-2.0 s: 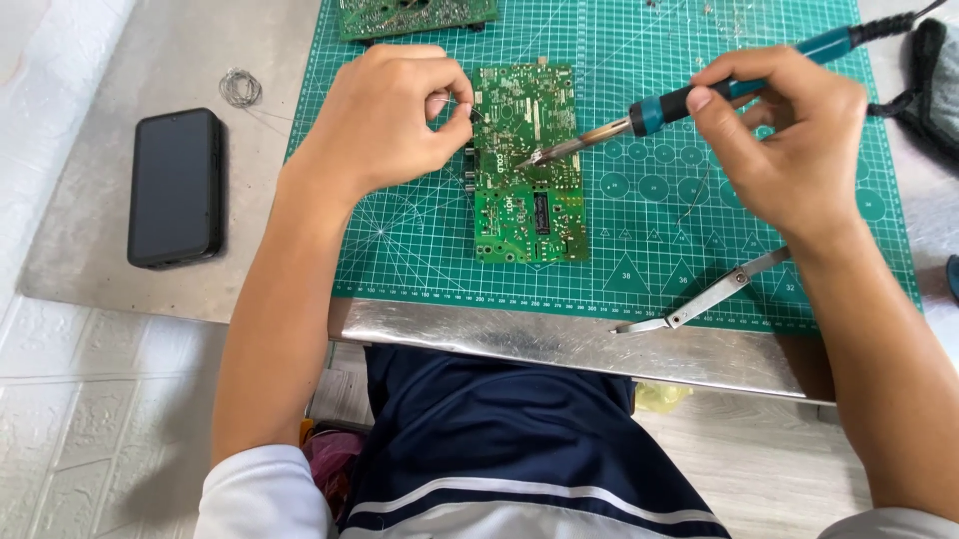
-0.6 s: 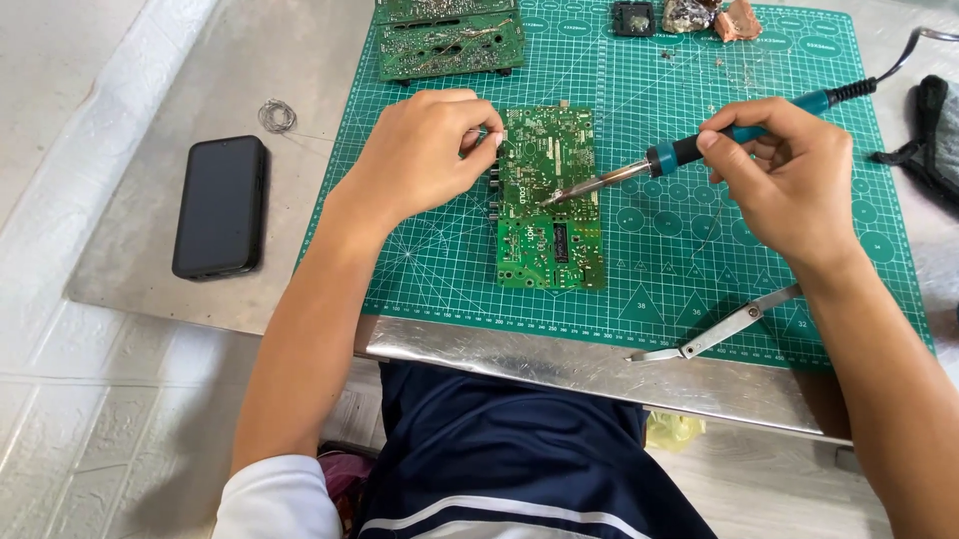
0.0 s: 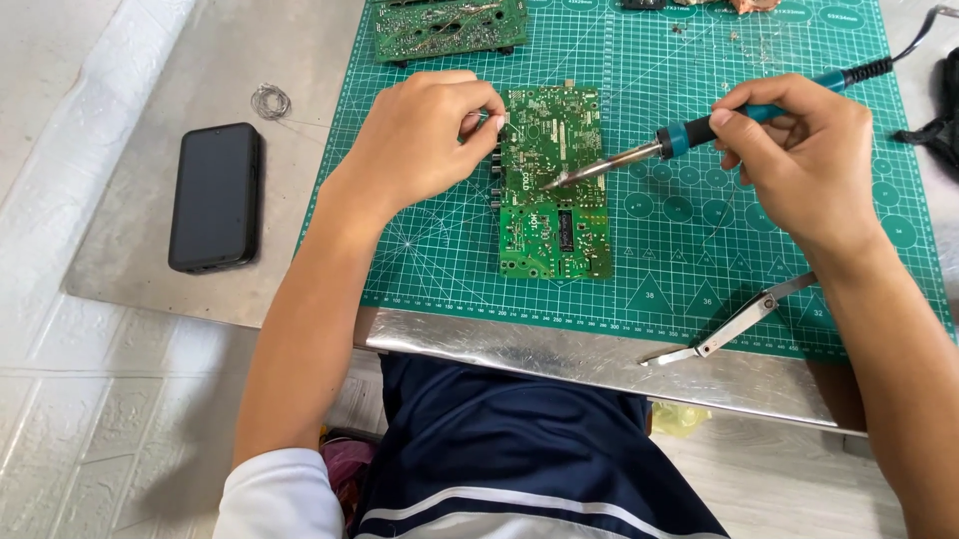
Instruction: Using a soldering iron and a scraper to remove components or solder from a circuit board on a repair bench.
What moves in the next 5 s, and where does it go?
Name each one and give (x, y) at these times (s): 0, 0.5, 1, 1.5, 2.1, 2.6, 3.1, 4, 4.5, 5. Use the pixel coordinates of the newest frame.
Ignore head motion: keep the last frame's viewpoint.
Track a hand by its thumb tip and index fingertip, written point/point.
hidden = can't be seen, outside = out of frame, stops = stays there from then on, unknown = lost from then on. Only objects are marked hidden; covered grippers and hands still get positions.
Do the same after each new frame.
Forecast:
teal soldering iron: (707, 129) (701, 133) (701, 137) (699, 129) (740, 104) (813, 76) (759, 92) (846, 54) (872, 33) (892, 30)
left hand: (492, 120)/(496, 130) (491, 122)/(492, 134) (491, 122)/(493, 129) (493, 117)/(496, 124) (496, 120)/(499, 130) (497, 125)/(487, 142) (509, 110)/(485, 140) (517, 126)/(488, 152) stops
right hand: (717, 115)/(722, 108) (713, 116)/(714, 118) (713, 120)/(712, 124) (716, 112)/(715, 115) (762, 89)/(757, 86) (836, 65)/(837, 65) (770, 88)/(770, 75) (876, 49)/(869, 19) (885, 48)/(943, 0) (895, 44)/(910, 19)

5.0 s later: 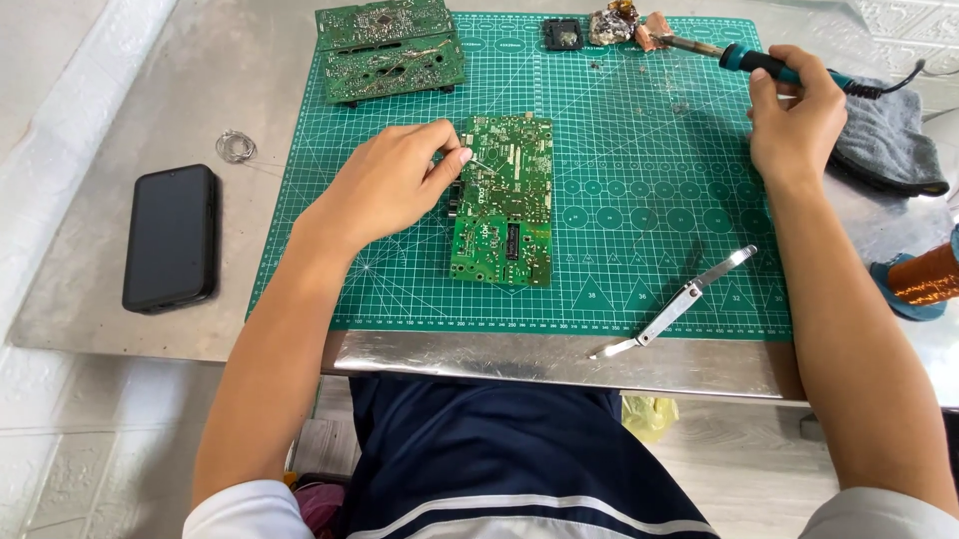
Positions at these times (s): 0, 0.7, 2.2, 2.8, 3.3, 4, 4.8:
coil of solder wire: (235, 145) (235, 147) (237, 146) (245, 149) (250, 147) (253, 149) (262, 151)
left hand: (462, 157)/(442, 174) (462, 161)/(437, 182) (456, 153)/(448, 164) (449, 138)/(455, 143) (442, 139)/(458, 140) (446, 135)/(458, 135) (469, 143)/(481, 133)
right hand: (763, 72)/(771, 52) (775, 65)/(788, 29) (774, 77)/(789, 39) (772, 78)/(782, 44) stops

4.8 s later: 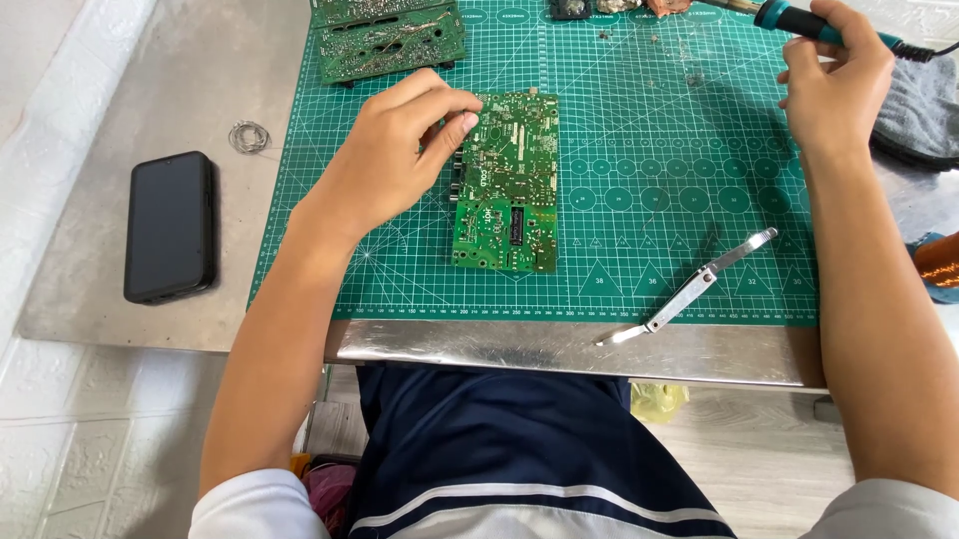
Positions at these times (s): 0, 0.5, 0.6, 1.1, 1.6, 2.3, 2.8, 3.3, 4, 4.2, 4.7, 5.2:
teal soldering iron: (799, 21) (769, 34) (726, 54) (670, 87) (675, 85) (715, 61) (721, 64) (708, 70) (703, 68) (705, 66) (664, 106) (665, 101)
coil of solder wire: (249, 136) (248, 137) (244, 135) (252, 135) (248, 132) (267, 120) (249, 121) (238, 125) (234, 126) (228, 127) (233, 126) (245, 131)
left hand: (468, 122)/(481, 111) (456, 111)/(479, 91) (454, 115)/(479, 94) (477, 148)/(439, 149) (480, 131)/(419, 172) (468, 108)/(418, 161) (451, 100)/(409, 162) (456, 95)/(447, 134) (454, 123)/(491, 77) (447, 125)/(484, 110) (480, 144)/(449, 166) (481, 151)/(477, 162)
right hand: (800, 42)/(808, 7) (769, 25)/(787, 19) (725, 49)/(744, 39) (668, 83)/(683, 73) (668, 84)/(685, 71) (714, 57)/(726, 49) (717, 58)/(731, 50) (707, 60)/(722, 59) (702, 61)/(715, 56) (714, 52)/(721, 52) (666, 93)/(679, 88) (667, 86)/(684, 83)

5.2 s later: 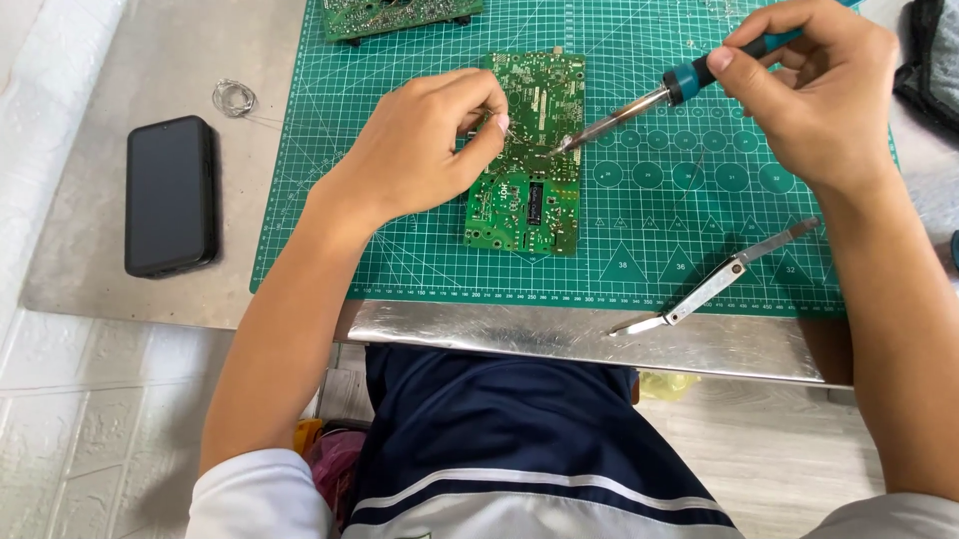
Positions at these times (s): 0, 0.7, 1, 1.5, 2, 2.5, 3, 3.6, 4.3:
teal soldering iron: (709, 67) (701, 69) (689, 72) (674, 78) stops
left hand: (498, 124)/(493, 136) (493, 115)/(490, 124) (482, 103)/(473, 116) (477, 100)/(468, 108) (472, 93)/(465, 95) (468, 97)/(465, 106) (480, 122)/(471, 131) (487, 127)/(482, 137) (491, 131)/(485, 140)
right hand: (713, 49)/(733, 46) (707, 52)/(722, 51) (696, 56)/(712, 54) (686, 69)/(701, 59) stops

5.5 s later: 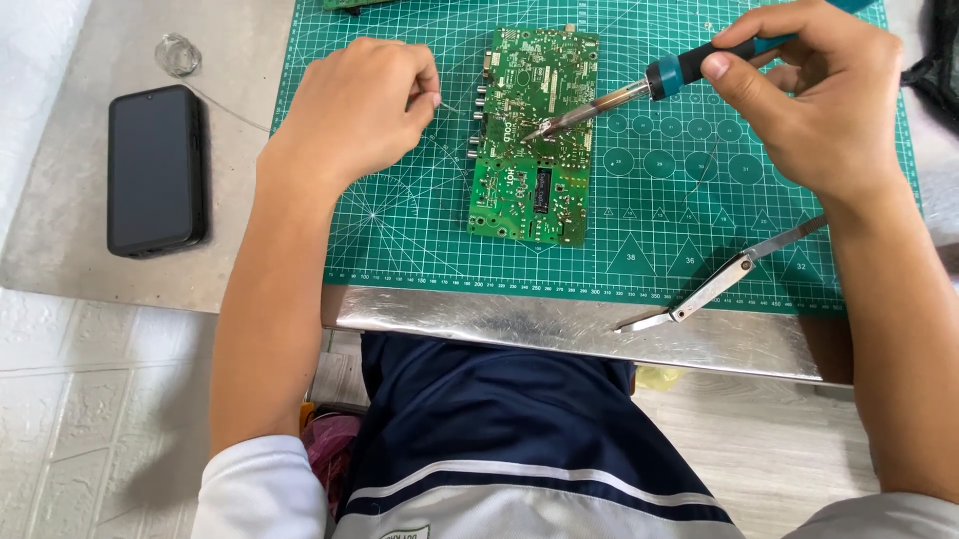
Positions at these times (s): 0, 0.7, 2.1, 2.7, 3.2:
teal soldering iron: (694, 63) (697, 61) (723, 59) (719, 59) (714, 61)
left hand: (418, 98)/(419, 117) (462, 141)/(464, 127) (459, 182)/(419, 183) (441, 198)/(436, 188) (447, 177)/(459, 146)
right hand: (709, 55)/(728, 41) (713, 54)/(733, 40) (737, 47)/(754, 33) (731, 49)/(745, 34) (727, 46)/(748, 35)

